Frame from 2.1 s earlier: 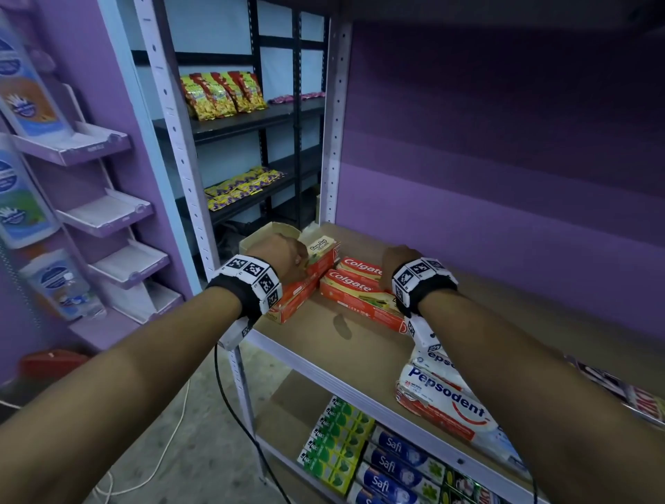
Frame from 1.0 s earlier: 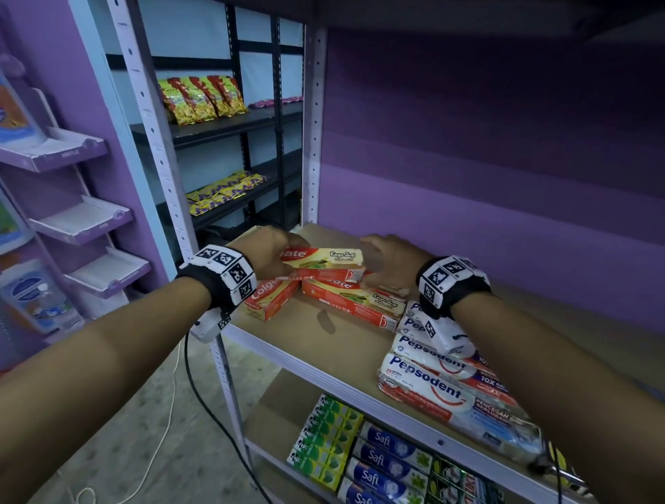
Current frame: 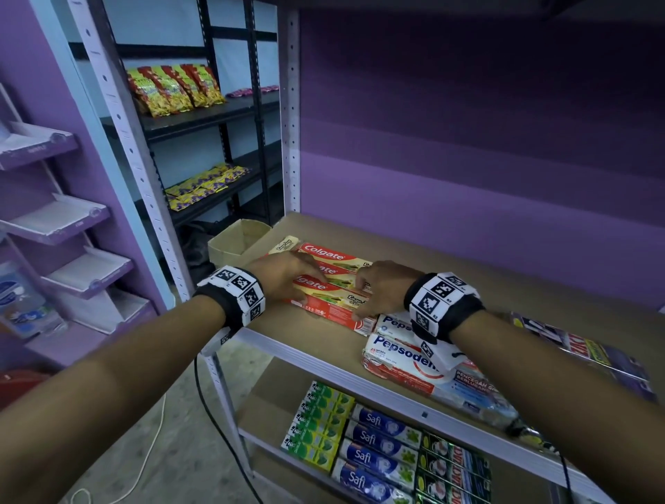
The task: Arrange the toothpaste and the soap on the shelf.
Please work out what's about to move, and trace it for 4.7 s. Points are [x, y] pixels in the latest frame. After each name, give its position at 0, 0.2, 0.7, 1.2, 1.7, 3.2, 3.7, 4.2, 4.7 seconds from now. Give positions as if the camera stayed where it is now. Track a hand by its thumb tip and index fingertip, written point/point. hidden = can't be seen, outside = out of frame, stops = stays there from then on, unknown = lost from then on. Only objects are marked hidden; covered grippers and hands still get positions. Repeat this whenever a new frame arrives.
red Colgate toothpaste box: [279, 253] [279, 253] [268, 267] [277, 242] [308, 305] [315, 331] [309, 333] stops
left hand: [305, 299]/[326, 277] [277, 295]/[293, 255] [263, 278]/[255, 255] [248, 259]/[262, 227] [266, 296]/[301, 276] [291, 325]/[307, 313] [301, 316]/[306, 282] [316, 287]/[303, 253] [345, 346]/[372, 305]
right hand: [351, 320]/[359, 292] [351, 320]/[363, 298] [351, 320]/[361, 296] [351, 318]/[358, 295] [368, 296]/[357, 293] [355, 282]/[342, 262] [340, 315]/[350, 280] [342, 360]/[351, 294] [410, 390]/[407, 307]

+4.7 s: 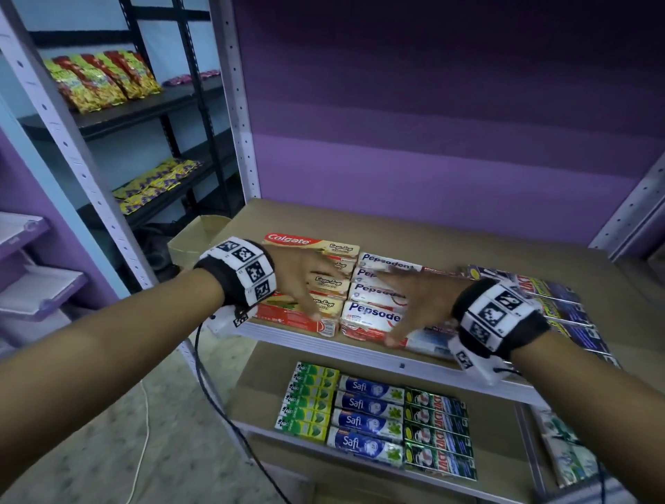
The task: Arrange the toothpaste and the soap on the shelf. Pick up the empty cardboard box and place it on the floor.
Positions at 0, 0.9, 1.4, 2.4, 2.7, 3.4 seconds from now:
left hand: [322, 316]/[343, 275] [419, 342]/[430, 298] [428, 342]/[435, 306] [435, 338]/[435, 317] [415, 385]/[415, 381] outside
right hand: [386, 344]/[375, 272] [501, 381]/[478, 292] [507, 369]/[487, 296] [492, 285]/[482, 284] [508, 385]/[500, 393] outside

